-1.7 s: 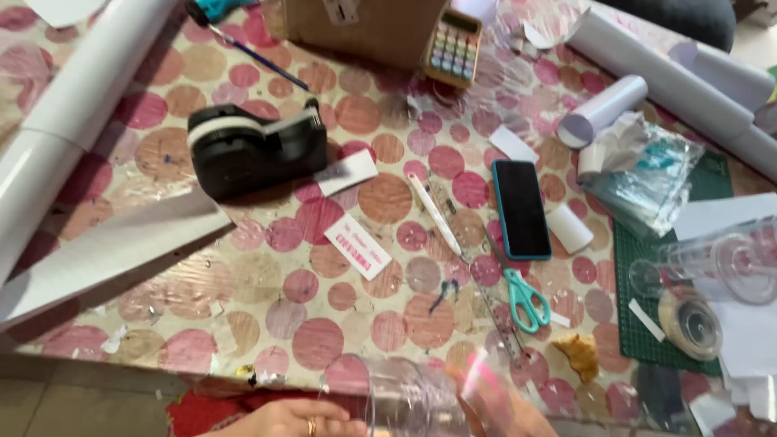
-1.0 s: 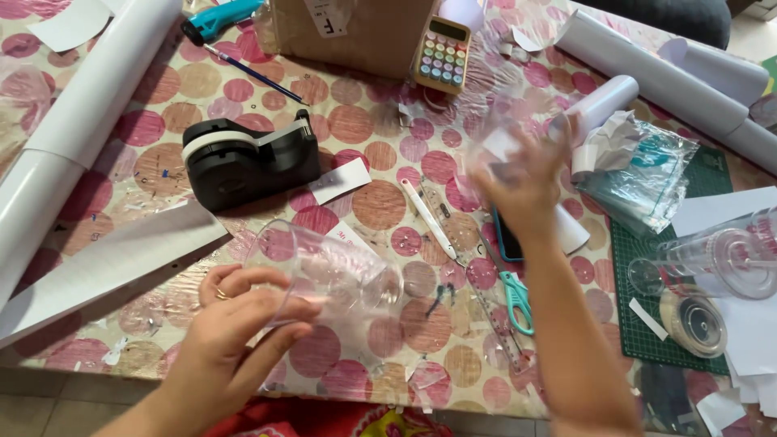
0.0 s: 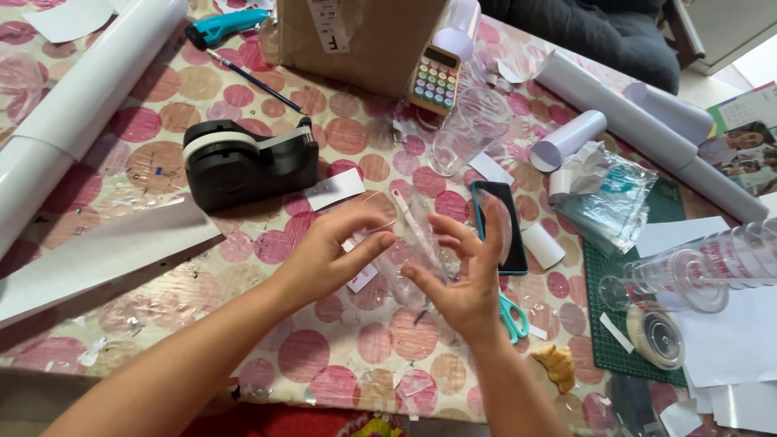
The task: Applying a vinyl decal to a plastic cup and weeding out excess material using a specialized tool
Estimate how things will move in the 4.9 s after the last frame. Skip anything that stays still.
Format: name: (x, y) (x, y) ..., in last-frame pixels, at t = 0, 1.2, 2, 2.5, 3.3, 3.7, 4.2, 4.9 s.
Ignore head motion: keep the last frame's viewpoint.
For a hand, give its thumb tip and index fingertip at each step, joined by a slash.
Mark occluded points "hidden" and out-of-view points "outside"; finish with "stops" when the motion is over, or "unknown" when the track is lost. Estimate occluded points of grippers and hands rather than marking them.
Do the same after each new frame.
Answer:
clear plastic cup: (395, 246) (380, 266) (373, 260) (373, 251) (370, 238) (365, 241) (340, 219) (357, 246)
pink lettering decal on clear transfer tape: (499, 231) (464, 246) (495, 263) (478, 267) (466, 243) (446, 247) (509, 226) (495, 229)
clear plastic wrapper: (407, 267) (389, 266) (391, 258) (376, 268) (370, 269) (357, 251) (393, 231) (407, 227)
left hand: (392, 239)/(398, 227) (393, 237)/(377, 195) (376, 225)/(375, 195) (354, 203)/(357, 186) (366, 220)/(345, 174) (382, 234)/(332, 175) (310, 176)/(344, 165) (330, 204)/(346, 166)
right hand: (398, 268)/(496, 198) (410, 275)/(446, 230) (436, 266)/(457, 265) (388, 287)/(425, 249) (431, 279)/(451, 253) (379, 282)/(424, 253) (470, 249)/(512, 219) (435, 274)/(499, 215)

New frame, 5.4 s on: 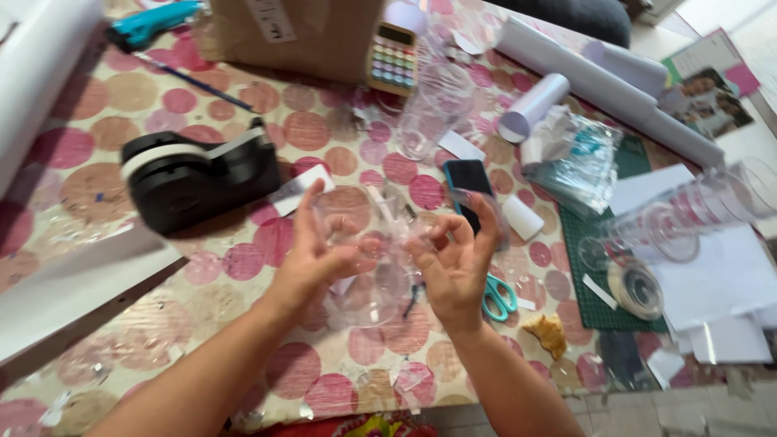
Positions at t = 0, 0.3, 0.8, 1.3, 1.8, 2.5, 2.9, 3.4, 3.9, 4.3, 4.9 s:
clear plastic cup: (362, 257) (345, 246) (325, 234) (341, 238) (342, 237) (344, 238) (352, 246) stops
pink lettering decal on clear transfer tape: (483, 212) (512, 206) (681, 200) (567, 141) (446, 274) (405, 309) (358, 255) stops
clear plastic wrapper: (398, 233) (437, 243) (596, 196) (523, 211) (544, 196) stops
left hand: (362, 251)/(317, 183) (294, 221)/(327, 190) (297, 223)/(323, 172) (330, 240)/(330, 180) (334, 236)/(321, 185) (332, 234)/(319, 186) (326, 228)/(328, 187) (329, 230)/(332, 186) (330, 232)/(334, 188) (321, 227)/(335, 187) (352, 266)/(329, 190)
right hand: (414, 243)/(484, 197) (459, 231)/(515, 195) (600, 184)/(673, 176) (532, 182)/(563, 133) (457, 290)/(441, 274) (441, 295)/(449, 278) (386, 247)/(397, 234) stops

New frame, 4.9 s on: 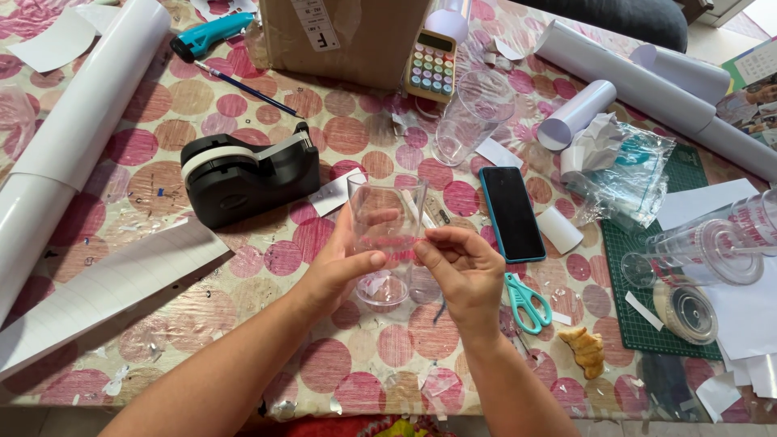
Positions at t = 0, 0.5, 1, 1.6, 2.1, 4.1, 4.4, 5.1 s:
clear plastic cup: (385, 244) (384, 243) (384, 246) (384, 246) (397, 256) (412, 283) (410, 279) (400, 269)
pink lettering decal on clear transfer tape: (390, 250) (388, 249) (388, 251) (394, 251) hidden (409, 280) (413, 274) hidden
left hand: (383, 259)/(364, 186) (389, 258)/(365, 186) (385, 259)/(371, 191) (378, 253)/(375, 190) (369, 250)/(372, 199) (390, 248)/(412, 221) (384, 245)/(416, 233) (386, 242)/(399, 204)
right hand: (419, 246)/(431, 231) (416, 246)/(430, 231) (414, 247)/(453, 211) (445, 234)/(458, 217) (375, 310)/(364, 247) (406, 309)/(488, 236) (429, 280)/(474, 221) (395, 292)/(391, 252)

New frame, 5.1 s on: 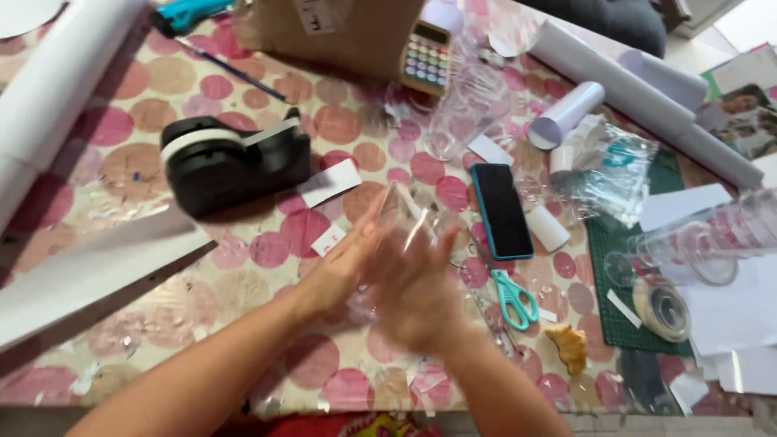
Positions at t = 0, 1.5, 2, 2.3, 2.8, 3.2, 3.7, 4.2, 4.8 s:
clear plastic cup: (398, 252) (395, 233) (396, 228) stops
left hand: (386, 224)/(398, 186) (380, 226)/(378, 168) (384, 230)/(380, 169) (381, 226)/(376, 166) (377, 224)/(372, 164) (382, 228)/(366, 162) stops
right hand: (392, 277)/(390, 235) (415, 232)/(424, 223) (422, 232)/(421, 229) (417, 229)/(421, 213) (416, 228)/(415, 216) (418, 228)/(414, 227) (418, 230)/(411, 228) (420, 237)/(406, 229) (425, 238)/(407, 233)

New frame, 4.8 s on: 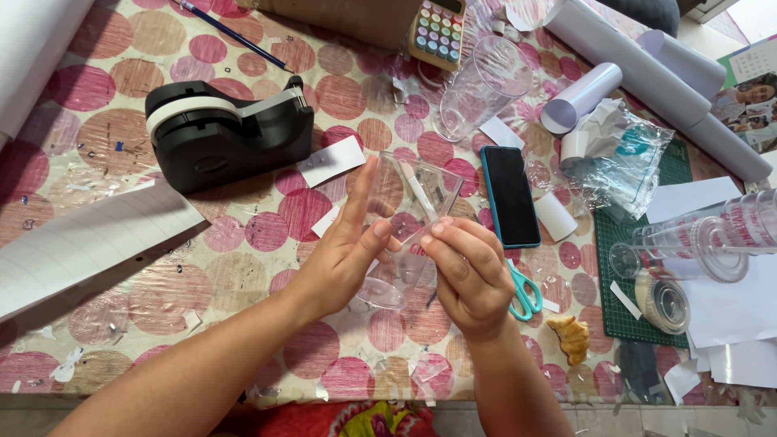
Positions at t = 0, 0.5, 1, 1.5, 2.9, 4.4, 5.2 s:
left hand: (384, 224)/(374, 157) (378, 223)/(372, 162) (382, 226)/(366, 159) (383, 226)/(375, 161) (374, 225)/(371, 162) (368, 225)/(377, 166) (365, 219)/(374, 164)
right hand: (440, 246)/(420, 240) (437, 250)/(420, 244) (433, 254)/(417, 241) (437, 260)/(420, 246) (446, 265)/(423, 256) (448, 278)/(425, 270) (447, 275)/(425, 271)

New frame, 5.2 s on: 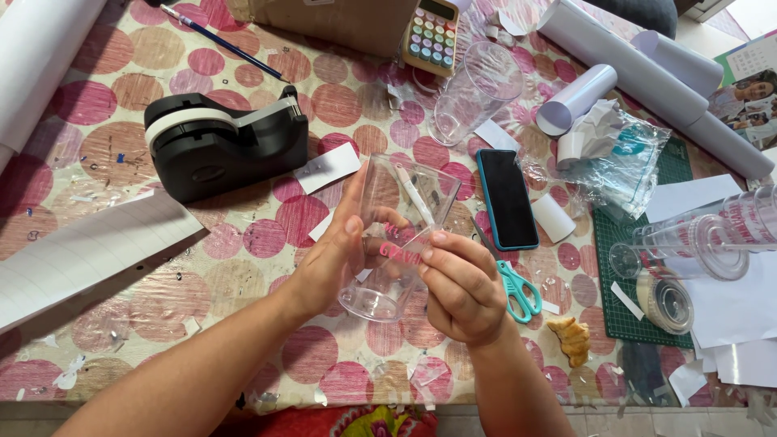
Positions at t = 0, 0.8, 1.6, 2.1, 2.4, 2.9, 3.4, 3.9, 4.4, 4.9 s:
left hand: (356, 219)/(365, 166) (353, 219)/(365, 166) (355, 220)/(363, 165) (376, 239)/(356, 163) stops
right hand: (437, 272)/(416, 268) (432, 275)/(417, 269) (425, 277)/(418, 271) (409, 277)/(400, 262) (410, 275)/(399, 263) (429, 278)/(398, 262) (435, 278)/(400, 264) (429, 275)/(400, 265) (424, 267)/(407, 261) (423, 275)/(407, 268)

